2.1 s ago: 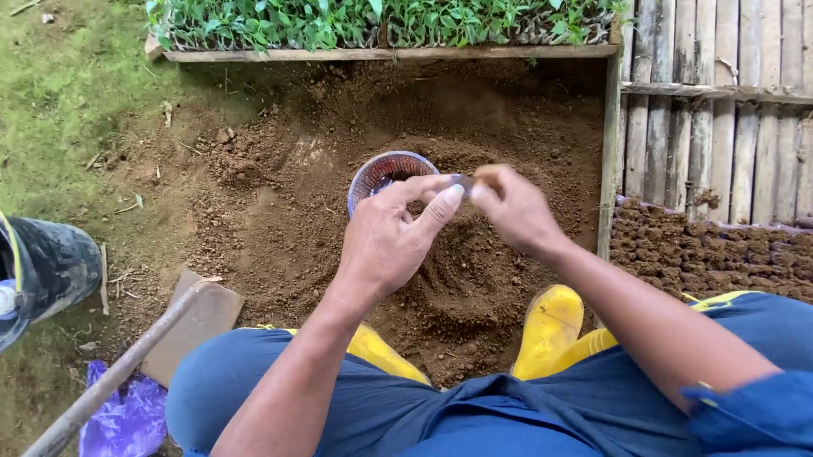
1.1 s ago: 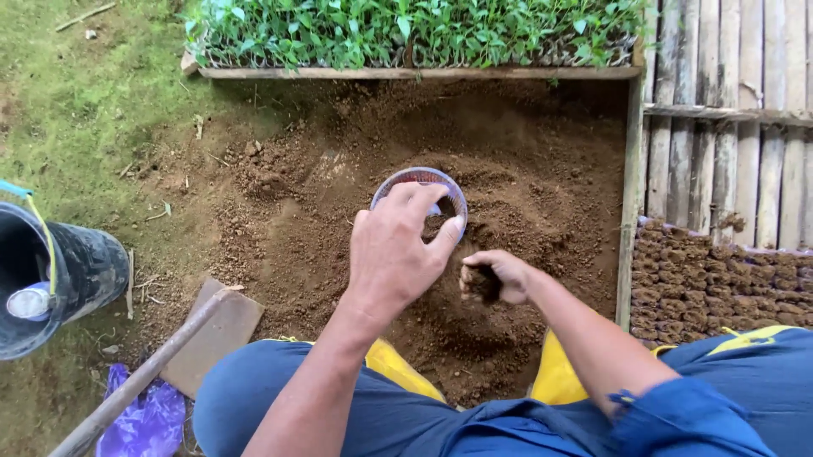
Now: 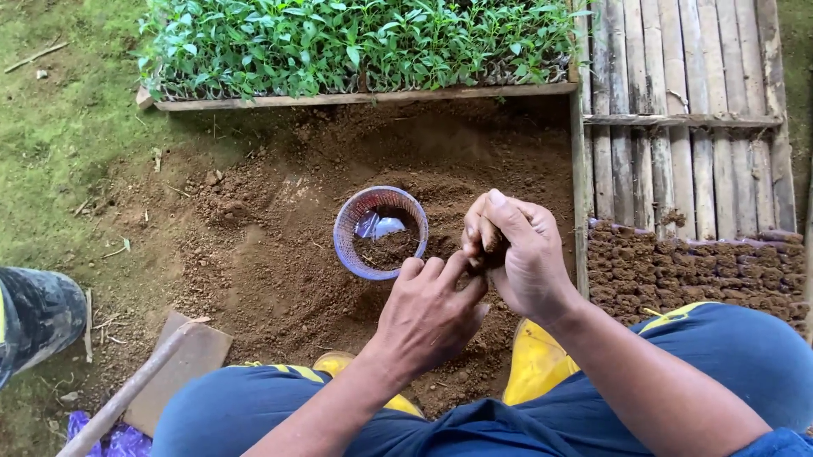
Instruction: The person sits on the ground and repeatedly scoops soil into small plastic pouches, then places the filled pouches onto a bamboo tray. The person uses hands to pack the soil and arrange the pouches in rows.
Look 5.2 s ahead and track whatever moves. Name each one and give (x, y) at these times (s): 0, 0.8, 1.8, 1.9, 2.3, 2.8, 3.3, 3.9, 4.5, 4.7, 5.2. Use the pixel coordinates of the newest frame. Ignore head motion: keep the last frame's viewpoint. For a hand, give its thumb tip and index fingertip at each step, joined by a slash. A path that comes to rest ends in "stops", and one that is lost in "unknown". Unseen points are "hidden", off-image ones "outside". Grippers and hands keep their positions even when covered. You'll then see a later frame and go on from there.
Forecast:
small translucent purple plastic pouch: (475, 264) (450, 254) (445, 255) (444, 256) (422, 244) (416, 234) (435, 244) (461, 266) (441, 251) (435, 248) (439, 254)
left hand: (478, 305)/(471, 288) (453, 283)/(467, 257) (471, 270)/(470, 238) (468, 272)/(468, 238) (439, 259)/(438, 222) (437, 251)/(433, 214) (453, 265)/(452, 226) (476, 289)/(478, 255) (457, 272)/(461, 232) (455, 265)/(459, 227) (456, 271)/(462, 240)
right hand: (489, 194)/(489, 247) (462, 271)/(447, 234) (459, 266)/(444, 242) (474, 234)/(454, 213) (448, 270)/(459, 232) (433, 308)/(437, 296) (503, 186)/(516, 224) (492, 160)/(503, 229) (467, 195)/(472, 255) (452, 223)/(446, 248) (448, 222)/(448, 253)

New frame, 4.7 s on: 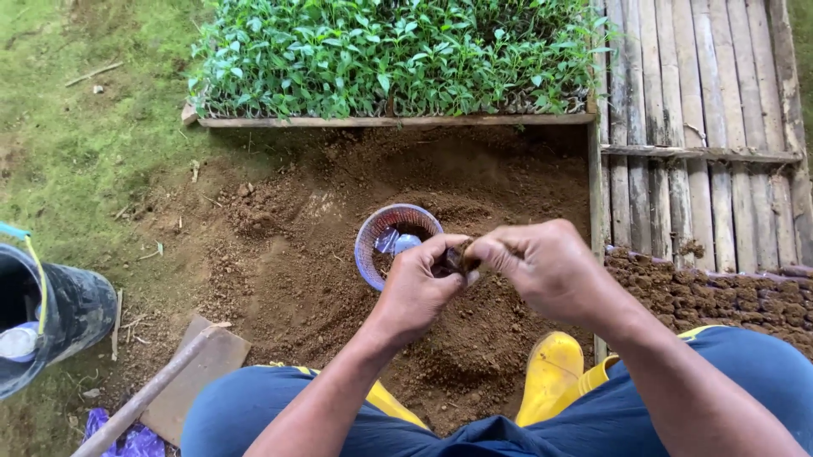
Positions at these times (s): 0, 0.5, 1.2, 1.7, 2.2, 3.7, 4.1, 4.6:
small translucent purple plastic pouch: (459, 259) (463, 265) (482, 290) (482, 287) (469, 263) (467, 262) stops
left hand: (476, 277)/(481, 241) (477, 282)/(484, 254) (497, 305)/(498, 284) (496, 308)/(499, 281) (485, 287)/(485, 248) (485, 276)/(486, 252) (483, 278)/(484, 248) (481, 278)/(482, 245)
right hand: (476, 236)/(470, 260) (474, 234)/(471, 264) (515, 194)/(526, 267) (519, 200)/(523, 271) (529, 255)/(479, 261) (517, 254)/(473, 258) (520, 256)/(464, 261) (514, 252)/(455, 253)

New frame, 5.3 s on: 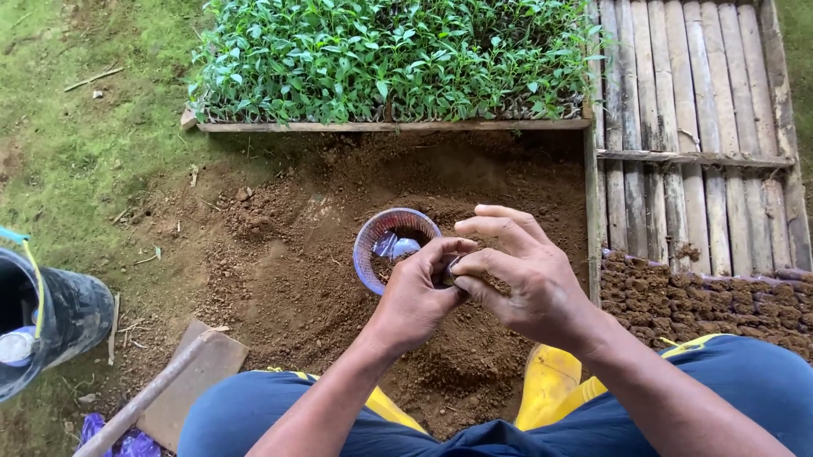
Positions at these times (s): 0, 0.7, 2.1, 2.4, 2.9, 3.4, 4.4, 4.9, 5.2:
small translucent purple plastic pouch: (453, 268) (450, 265) (465, 271) (463, 270) (465, 273) (465, 275) (448, 284) (644, 211) (713, 245)
left hand: (469, 285)/(478, 248) (456, 280)/(469, 231) (479, 288)/(483, 260) (479, 288)/(482, 259) (482, 289)/(484, 259) (490, 294)/(489, 262) (450, 304)/(463, 232) (463, 306)/(439, 237) (441, 311)/(410, 255)
right hand: (458, 280)/(458, 269) (451, 282)/(458, 277) (501, 230)/(499, 234) (518, 215)/(510, 211) (524, 205)/(509, 225) (484, 252)/(469, 256) (464, 289)/(460, 281) (638, 214)/(638, 204) (715, 251)/(710, 245)

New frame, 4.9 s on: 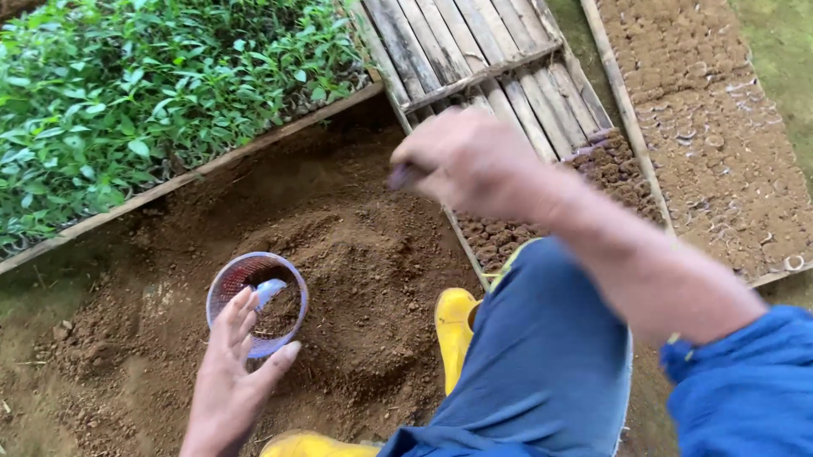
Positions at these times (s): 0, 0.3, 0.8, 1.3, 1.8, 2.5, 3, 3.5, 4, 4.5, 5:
small translucent purple plastic pouch: (404, 175) (519, 151) (517, 173) (513, 178) stops
left hand: (297, 349)/(249, 289) (286, 361)/(238, 316) (280, 405)/(249, 365) (303, 397)/(277, 351) (313, 393)/(287, 348) (315, 394)/(289, 349) (314, 391)/(288, 346) (315, 389)/(291, 345) (321, 388)/(296, 344) stops
right hand: (400, 181)/(397, 171) (523, 156)/(518, 152) (519, 176)/(512, 164) (523, 178)/(506, 174) (528, 179)/(507, 173) (512, 169)/(516, 180) (513, 173)/(518, 180) (513, 170)/(516, 177) (520, 179)/(502, 176) (531, 180)/(505, 175) (515, 172)/(515, 182)

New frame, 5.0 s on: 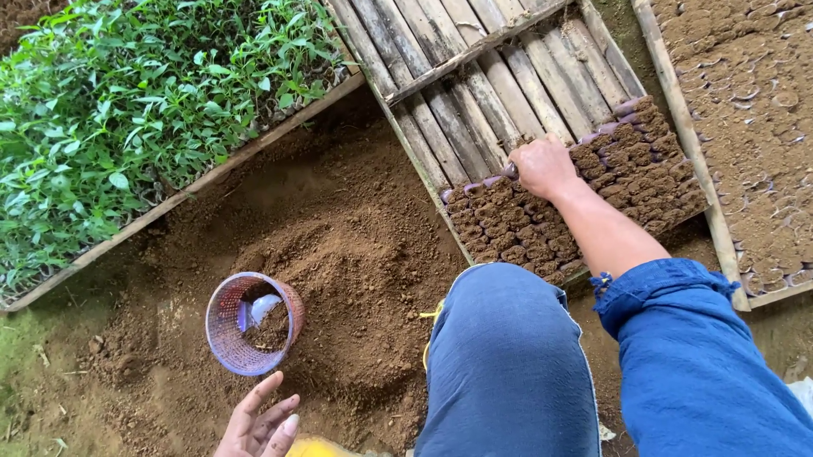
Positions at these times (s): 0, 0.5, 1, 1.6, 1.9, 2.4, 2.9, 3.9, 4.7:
small translucent purple plastic pouch: hidden hidden hidden hidden hidden hidden hidden (231, 329) (180, 350)
left hand: (294, 425)/(275, 378) (294, 424)/(275, 377) (293, 424)/(275, 377) (171, 424)/(143, 380) (118, 417)/(58, 365) (75, 405)/(25, 370) (59, 423)/(18, 390) (249, 347)/(249, 329) (148, 350)/(211, 327)
right hand: (517, 163)/(519, 174) (526, 167)/(508, 166) (540, 168)/(515, 167) (490, 150)/(509, 166) (365, 198)/(354, 179) (255, 309)/(255, 308) (230, 312)/(240, 323) (238, 327)/(244, 336) (190, 345)/(193, 354)

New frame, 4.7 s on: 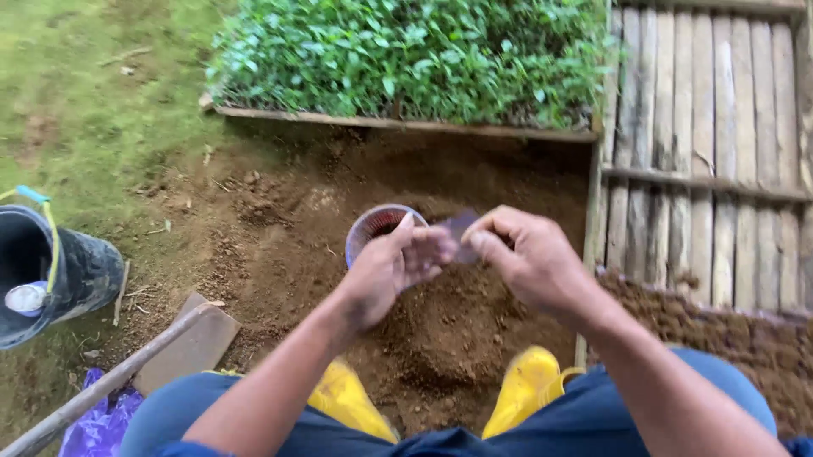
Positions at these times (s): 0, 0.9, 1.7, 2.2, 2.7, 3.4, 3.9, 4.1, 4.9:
small translucent purple plastic pouch: (461, 236) (461, 277) (433, 270) (407, 251) (420, 244) (424, 243) (417, 247) stops
left hand: (411, 218)/(448, 235) (454, 266)/(461, 268) (424, 263)/(430, 265) (393, 236)/(405, 261) (416, 247)/(418, 255) (371, 235)/(386, 251) (410, 249)/(411, 254) (410, 248)/(413, 247) (405, 250)/(420, 232)
right hand: (475, 238)/(464, 245) (457, 251)/(454, 266) (437, 240)/(435, 281) (418, 256)/(422, 254) (427, 241)/(425, 259) (442, 234)/(436, 252) (432, 244)/(429, 247) (431, 247)/(430, 257) (436, 242)/(434, 254)

